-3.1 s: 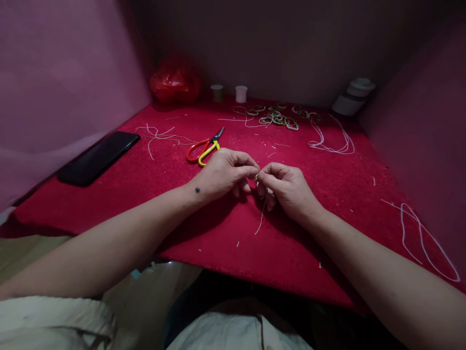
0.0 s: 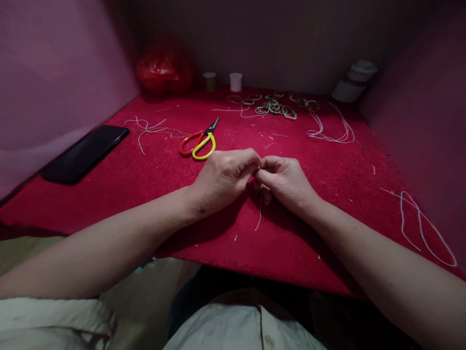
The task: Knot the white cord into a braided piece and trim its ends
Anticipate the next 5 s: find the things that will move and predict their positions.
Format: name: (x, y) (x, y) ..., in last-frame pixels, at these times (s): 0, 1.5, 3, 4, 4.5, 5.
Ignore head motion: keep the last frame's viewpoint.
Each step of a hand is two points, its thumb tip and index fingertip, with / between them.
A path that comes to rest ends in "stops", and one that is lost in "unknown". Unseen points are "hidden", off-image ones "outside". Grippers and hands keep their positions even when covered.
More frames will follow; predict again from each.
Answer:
right hand: (257, 177)/(258, 179) (255, 169)/(257, 170) (249, 172)/(258, 176) (254, 165)/(261, 172) stops

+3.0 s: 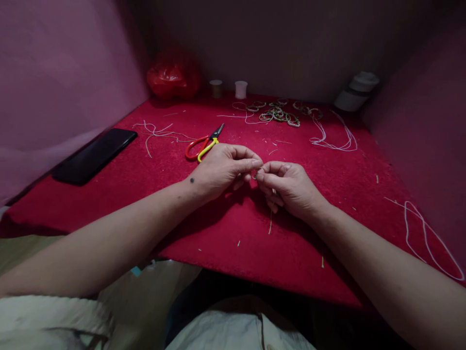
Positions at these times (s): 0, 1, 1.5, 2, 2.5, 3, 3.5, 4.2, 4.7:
left hand: (260, 165)/(261, 168) (251, 169)/(260, 172) (257, 174)/(265, 173) (260, 167)/(265, 173) (258, 167)/(257, 171) (260, 170)/(257, 175) (260, 171)/(260, 180) stops
right hand: (254, 177)/(262, 182) (259, 171)/(266, 178) (261, 170)/(265, 176) (261, 169)/(265, 177) (261, 168)/(266, 175) (262, 169)/(266, 177) (261, 170)/(265, 175) (262, 168)/(264, 173) (264, 166)/(265, 171)

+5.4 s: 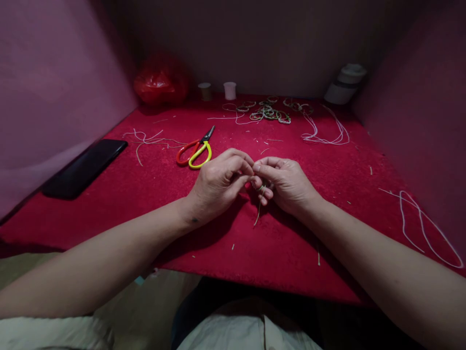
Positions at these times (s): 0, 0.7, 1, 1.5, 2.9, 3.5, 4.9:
pale braided cord piece: (261, 187) (254, 181) (254, 182) (252, 184) (256, 189) (258, 192) (262, 192)
left hand: (251, 174)/(251, 182) (238, 154)/(234, 158) (252, 168)/(249, 181) (247, 166)/(247, 176) (249, 175)/(252, 173) (248, 175)/(254, 176) (257, 170)/(253, 172)
right hand: (252, 166)/(256, 172) (254, 162)/(259, 170) (252, 164)/(256, 170) (248, 169)/(251, 175) (246, 174)/(251, 181) (246, 176)/(253, 182) (251, 181)/(253, 186)

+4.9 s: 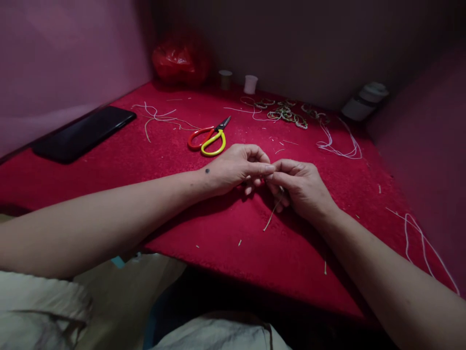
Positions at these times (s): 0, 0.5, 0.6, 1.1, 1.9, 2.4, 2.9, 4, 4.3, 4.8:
pale braided cord piece: (277, 191) (274, 188) (273, 187) (274, 185) (273, 185) (272, 185) (272, 188) (267, 182) (271, 189) (275, 182)
left hand: (274, 168)/(270, 169) (268, 171)/(264, 177) (267, 170)/(264, 175) (267, 170)/(265, 170) (267, 170)/(267, 163) (269, 167)/(265, 158) (268, 168)/(263, 157) (269, 161)/(266, 164) (268, 168)/(267, 170) (268, 167)/(268, 169)
right hand: (267, 178)/(269, 183) (267, 172)/(272, 178) (267, 172)/(273, 176) (268, 171)/(273, 175) (269, 172)/(273, 174) (266, 169)/(269, 176) (263, 168)/(267, 179) (265, 168)/(270, 178) (265, 170)/(268, 179) (271, 168)/(273, 173)

